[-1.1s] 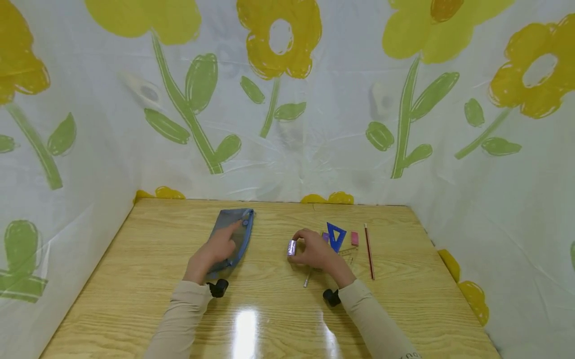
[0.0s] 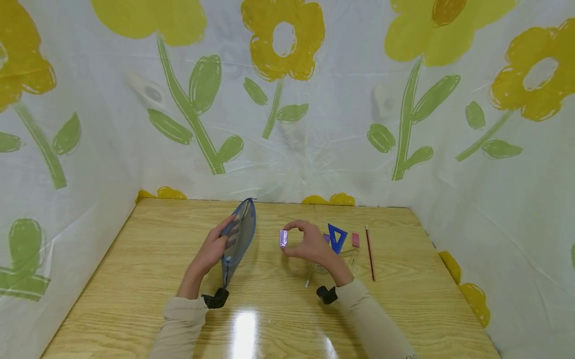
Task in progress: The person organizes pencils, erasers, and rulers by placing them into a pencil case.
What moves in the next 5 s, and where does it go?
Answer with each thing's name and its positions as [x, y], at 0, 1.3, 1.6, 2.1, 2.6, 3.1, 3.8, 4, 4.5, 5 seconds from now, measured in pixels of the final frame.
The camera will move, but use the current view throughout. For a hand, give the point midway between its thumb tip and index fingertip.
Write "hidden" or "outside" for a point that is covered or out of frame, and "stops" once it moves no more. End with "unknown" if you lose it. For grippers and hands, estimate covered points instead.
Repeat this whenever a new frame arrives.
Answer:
light purple eraser: [283, 238] [262, 227] [261, 226] [262, 225] [264, 226] [245, 242] stops
right hand: [280, 242] [259, 230] [258, 229] [259, 228] [260, 229] [264, 225] [286, 226] [294, 231] [306, 240] [313, 241]

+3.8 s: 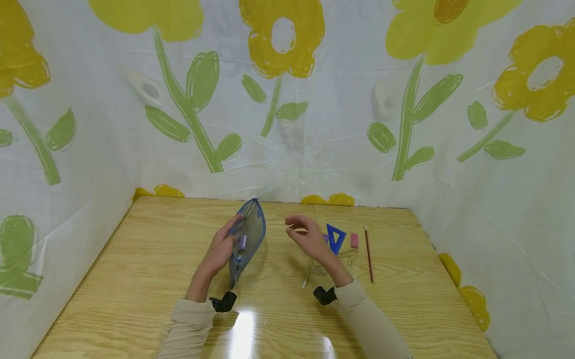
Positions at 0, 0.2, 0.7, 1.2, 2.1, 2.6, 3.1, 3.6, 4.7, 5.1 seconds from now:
pink eraser: hidden hidden [312, 242] [311, 242] [311, 241] [311, 241] [308, 240] [304, 241] [289, 244] [280, 241]
left hand: [233, 224] [233, 225] [232, 226] [231, 227] [229, 228] [229, 229] [228, 229] [227, 229] stops
right hand: [283, 226] [292, 231] [305, 241] [311, 241] [309, 247] [309, 249] [306, 244] [300, 244] [287, 248] [278, 245]

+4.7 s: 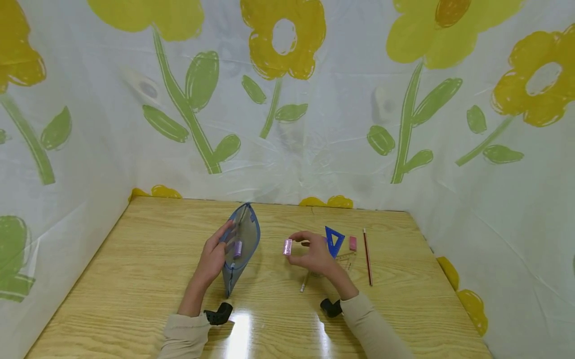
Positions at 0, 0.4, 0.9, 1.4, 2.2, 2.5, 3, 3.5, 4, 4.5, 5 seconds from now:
pink eraser: [287, 246] [279, 243] [270, 236] [260, 231] [254, 225] [253, 224] [255, 223] [255, 224] [240, 239] stops
right hand: [285, 251] [276, 247] [266, 240] [259, 234] [251, 227] [252, 226] [251, 226] [251, 226] [254, 225] [265, 228] [277, 240]

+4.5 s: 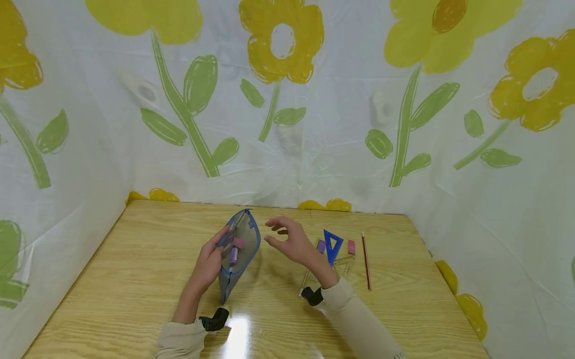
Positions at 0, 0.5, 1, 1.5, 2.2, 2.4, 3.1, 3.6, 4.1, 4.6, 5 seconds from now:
yellow pencil: [304, 281] [304, 281] [304, 281] [304, 281] [308, 271] [307, 270] [303, 268] stops
right hand: [263, 232] [276, 244] [293, 252] [310, 257] [307, 257] [306, 256] [303, 253] [300, 251] stops

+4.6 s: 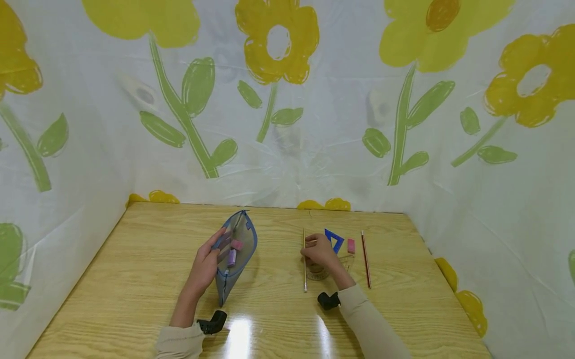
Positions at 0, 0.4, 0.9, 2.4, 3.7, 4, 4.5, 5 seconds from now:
yellow pencil: [305, 259] [302, 261] [295, 262] [262, 229] [233, 240] [230, 244] stops
right hand: [300, 247] [299, 246] [295, 244] [266, 214] [231, 231] [229, 233] [230, 234] [238, 233]

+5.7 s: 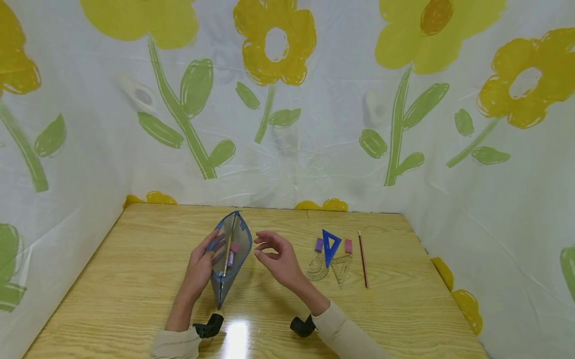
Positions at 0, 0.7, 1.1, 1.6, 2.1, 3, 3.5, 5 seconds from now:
darker purple eraser: [319, 244] [319, 244] [319, 244] [319, 244] [319, 244] [318, 244] [317, 244] [283, 253]
right hand: [253, 244] [276, 261] [297, 258] [318, 250] [321, 247] [319, 247] [317, 247] [282, 259]

